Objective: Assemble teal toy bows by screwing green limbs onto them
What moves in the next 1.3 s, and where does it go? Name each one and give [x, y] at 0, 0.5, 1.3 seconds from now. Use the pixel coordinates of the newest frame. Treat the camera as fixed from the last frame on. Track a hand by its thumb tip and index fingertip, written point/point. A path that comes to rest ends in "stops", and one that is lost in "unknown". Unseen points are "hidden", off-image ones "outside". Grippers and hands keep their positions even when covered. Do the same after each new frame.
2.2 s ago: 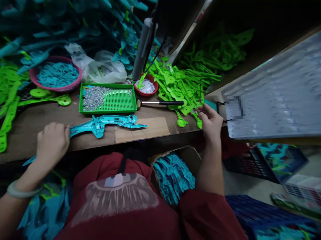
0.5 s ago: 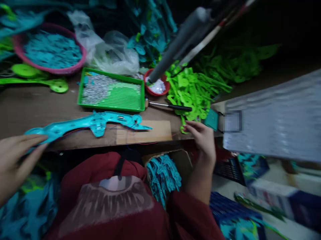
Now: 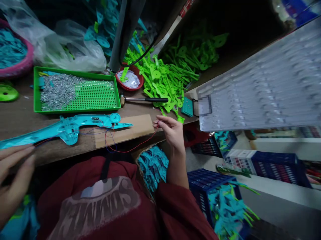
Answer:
right hand: [158, 121]/[157, 116] [136, 147]/[140, 130] [147, 125]/[145, 124]

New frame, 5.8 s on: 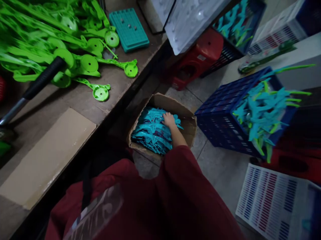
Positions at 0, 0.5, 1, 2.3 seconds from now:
teal bow half with wires: hidden [167, 118] [185, 109] [238, 84]
right hand: [162, 119]/[164, 115] [180, 126]/[184, 123] [188, 127]/[194, 126] [223, 139]/[233, 138]

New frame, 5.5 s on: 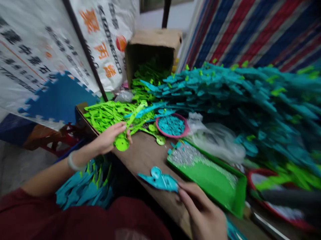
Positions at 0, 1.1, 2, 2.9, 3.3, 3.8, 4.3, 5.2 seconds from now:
teal bow half with wires: [177, 189] [222, 230] [204, 219] [192, 208] stops
green bow limb with round hub: [130, 123] [180, 198] [170, 186] [185, 211] [192, 205] [190, 206] [189, 210] [189, 211]
left hand: [126, 125]/[131, 130] [171, 207]/[175, 191] [170, 191]/[169, 196] [190, 216]/[197, 201] [188, 210]/[196, 209] [183, 212]/[193, 203] [184, 216]/[193, 206] [181, 219]/[193, 206]
right hand: [176, 190]/[173, 189] [178, 211]/[178, 220] outside/[214, 224] [203, 212]/[196, 211] [200, 214]/[197, 214] [196, 215]/[192, 211] [195, 214]/[194, 214] [194, 217]/[193, 217]

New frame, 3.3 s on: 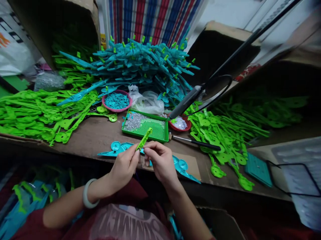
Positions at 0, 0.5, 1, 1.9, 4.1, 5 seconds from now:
teal bow half with wires: [146, 153] [146, 153] [146, 153] [146, 153] [160, 156] [157, 156]
green bow limb with round hub: [140, 146] [139, 147] [140, 151] [141, 153] hidden [109, 140]
left hand: [138, 151]/[144, 147] [136, 154]/[141, 145] [138, 156]/[143, 147] [138, 161]/[143, 148] unknown
right hand: [144, 147]/[144, 149] [143, 149]/[140, 148] [144, 151]/[143, 151] [145, 153]/[144, 154] [136, 154]/[134, 155] [131, 148]/[127, 148]

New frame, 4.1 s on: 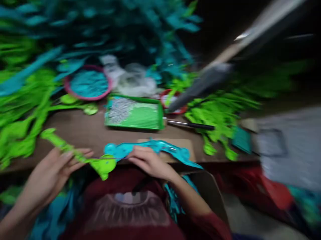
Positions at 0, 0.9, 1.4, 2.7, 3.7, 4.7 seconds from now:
teal bow half with wires: [152, 147] [148, 147] [146, 149] stops
green bow limb with round hub: hidden [87, 144] [82, 138] [83, 140] [89, 141] [88, 140]
right hand: [124, 160]/[121, 161] [118, 150]/[113, 149] [98, 154]/[97, 149] [106, 151]/[106, 153] [108, 151]/[108, 151] [111, 156]/[104, 156]

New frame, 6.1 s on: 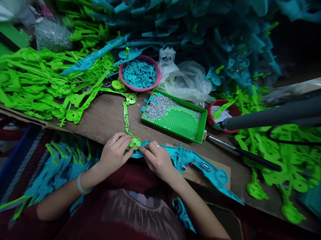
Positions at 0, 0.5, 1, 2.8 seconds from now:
teal bow half with wires: [178, 156] [178, 154] [168, 152] [168, 157]
left hand: [134, 146]/[134, 142] [133, 145]/[135, 143] [133, 151]/[137, 148] [143, 154]/[144, 148]
right hand: [145, 152]/[138, 147] [146, 149]/[142, 147] [147, 149]/[140, 148] [155, 145]/[151, 146]

